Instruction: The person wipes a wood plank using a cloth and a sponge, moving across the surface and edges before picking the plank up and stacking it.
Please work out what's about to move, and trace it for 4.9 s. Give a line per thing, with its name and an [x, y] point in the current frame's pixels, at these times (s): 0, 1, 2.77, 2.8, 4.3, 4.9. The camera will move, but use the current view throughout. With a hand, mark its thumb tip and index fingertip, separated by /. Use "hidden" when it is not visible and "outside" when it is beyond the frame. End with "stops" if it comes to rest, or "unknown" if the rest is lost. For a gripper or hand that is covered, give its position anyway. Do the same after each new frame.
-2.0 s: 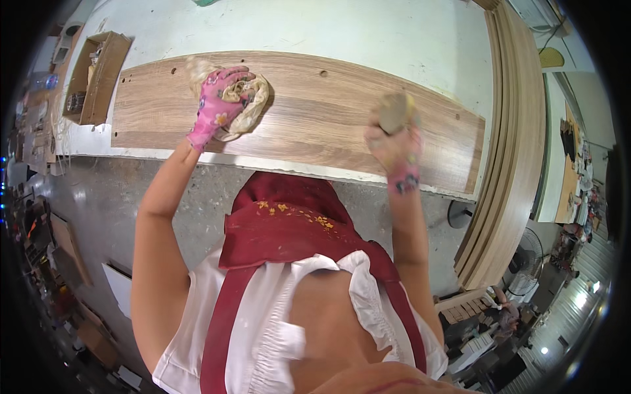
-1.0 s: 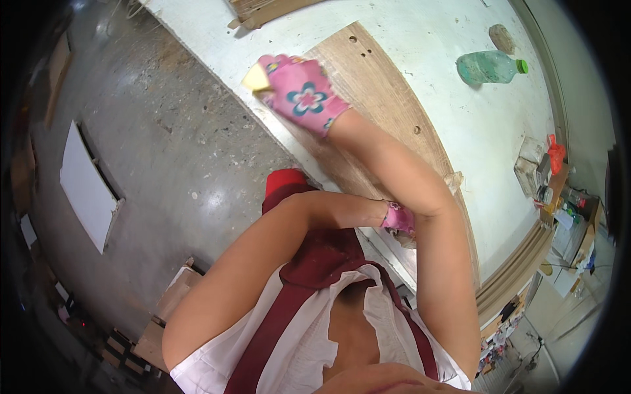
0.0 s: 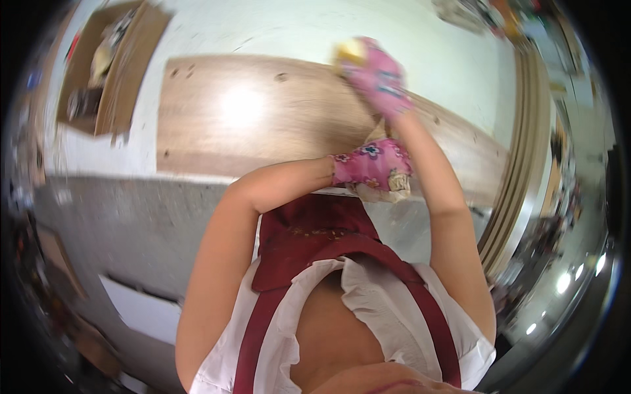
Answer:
yellow sponge: [348, 53] [485, 104] [491, 188] [491, 187] [357, 169] [180, 155]
stained beige cloth: [388, 185] [449, 161] [437, 102] [437, 102] [235, 48] [216, 72]
left hand: [396, 180]/[411, 171] [449, 168]/[463, 165] [448, 96]/[455, 88] [449, 96]/[455, 88] [233, 45]/[241, 20] [224, 51]/[223, 31]
right hand: [341, 67]/[349, 55] [483, 107]/[487, 108] [486, 185]/[492, 190] [490, 186]/[494, 191] [347, 172]/[370, 164] [178, 170]/[184, 149]

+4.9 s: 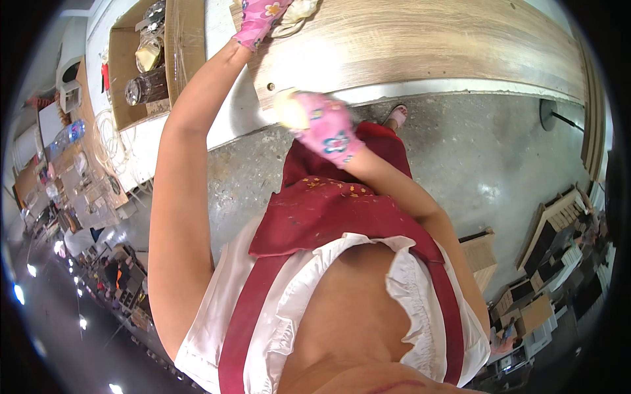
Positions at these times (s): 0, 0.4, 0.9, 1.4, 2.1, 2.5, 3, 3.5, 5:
yellow sponge: [289, 108] [256, 109] [479, 32] outside hidden hidden hidden hidden hidden
stained beige cloth: [298, 14] [301, 3] [293, 1] [265, 12] [296, 23] [525, 16] hidden outside [206, 117]
long wood plank: [414, 37] [414, 37] [414, 37] [414, 37] [473, 60] [479, 62] [437, 51] [415, 62] [422, 59]
left hand: outside outside outside outside [287, 14]/[278, 0] [526, 11]/[522, 1] [577, 60]/[575, 57] outside [188, 118]/[186, 118]
right hand: [291, 127]/[293, 99] [265, 123]/[258, 90] [473, 26]/[490, 31] outside unknown

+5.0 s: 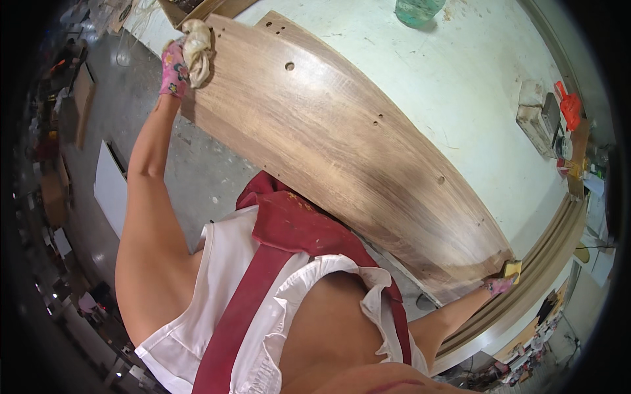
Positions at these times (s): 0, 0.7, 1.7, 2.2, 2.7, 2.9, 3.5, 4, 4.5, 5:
yellow sponge: [512, 270] [472, 358] [239, 83] [224, 32] [263, 12] [372, 96] [441, 191] [467, 225] [474, 244] [481, 282]
stained beige cloth: [197, 51] [157, 50] [325, 174] [326, 182] [299, 175] [305, 176] [307, 183] [404, 260] stops
long wood plank: [350, 163] [345, 171] [359, 153] [350, 160] stops
left hand: [189, 41]/[190, 39] [146, 55]/[150, 42] [317, 178]/[332, 164] [321, 184]/[342, 165] [300, 179]/[319, 163] [304, 180]/[324, 170] [300, 183]/[321, 187] [401, 256]/[411, 266] stops
right hand: [518, 280]/[515, 276] [479, 353]/[482, 343] [231, 92]/[243, 63] [220, 39]/[234, 32] [258, 23]/[276, 16] [352, 97]/[375, 92] [431, 189]/[436, 196] [462, 226]/[467, 229] [472, 246]/[476, 250] [481, 283]/[480, 287]

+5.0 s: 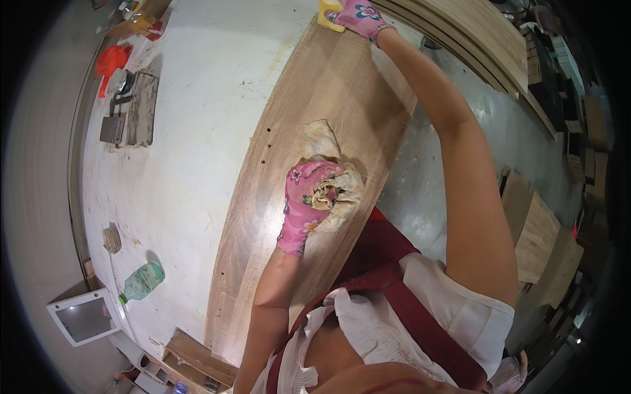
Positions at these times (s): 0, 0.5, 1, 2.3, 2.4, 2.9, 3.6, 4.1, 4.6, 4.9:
yellow sponge: [329, 15] [438, 55] [376, 170] [399, 148] [359, 233] [361, 225] [333, 276] [279, 363] [268, 374] [307, 317]
stained beige cloth: [333, 187] [325, 180] [291, 175] [299, 168] [298, 170] [236, 307] [223, 334] [244, 340] [237, 333] [230, 327]
left hand: [331, 188]/[340, 171] [319, 177]/[325, 157] [285, 171]/[278, 150] [291, 166]/[284, 143] [287, 167]/[275, 146] [232, 307]/[218, 301] [218, 336]/[205, 333] [223, 336]/[216, 332] [223, 331]/[216, 327] [222, 325]/[211, 323]
right hand: [330, 15]/[340, 10] [439, 59]/[448, 48] [377, 182]/[375, 157] [392, 155]/[406, 133] [355, 245]/[355, 221] [351, 231]/[366, 212] [329, 285]/[337, 263] [286, 367]/[274, 361] [274, 373]/[266, 371] [307, 322]/[310, 309]

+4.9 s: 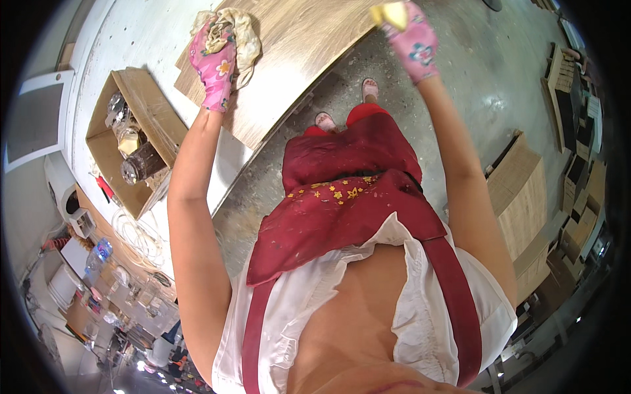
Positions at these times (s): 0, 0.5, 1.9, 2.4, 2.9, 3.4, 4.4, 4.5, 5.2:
yellow sponge: [389, 15] [376, 12] outside [474, 53] [501, 59] outside outside outside outside
stained beige cloth: [237, 41] [225, 51] outside outside outside [399, 1] outside outside outside
left hand: [228, 33]/[216, 22] [217, 45]/[206, 34] [409, 7]/outside unknown
right hand: [392, 14]/[399, 4] [368, 23]/[378, 6] outside [478, 51]/[475, 54] [505, 59]/[502, 62] outside outside outside outside

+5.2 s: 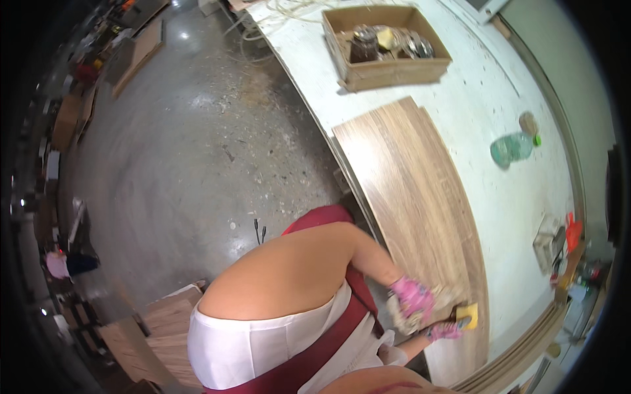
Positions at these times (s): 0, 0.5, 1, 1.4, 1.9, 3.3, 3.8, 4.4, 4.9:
yellow sponge: [467, 316] [488, 275] [468, 308] [489, 318] [469, 357] outside outside outside outside
stained beige cloth: [414, 309] [375, 270] [362, 275] [350, 241] [339, 247] [450, 374] [457, 386] [459, 390] [461, 393]
long wood plank: [419, 241] [425, 231] [423, 252] [428, 283] [431, 306] [466, 386] outside outside outside
left hand: [410, 315]/[426, 318] [390, 267]/[389, 273] [359, 278]/[373, 270] [366, 225]/[363, 232] [357, 234]/[354, 237] [452, 381]/[454, 382] [467, 392]/[464, 390] [471, 393]/[469, 392] outside
right hand: [467, 316]/[471, 312] [490, 280]/[495, 280] [467, 297]/[474, 298] [488, 320]/[488, 326] [469, 362]/[469, 362] outside outside outside outside

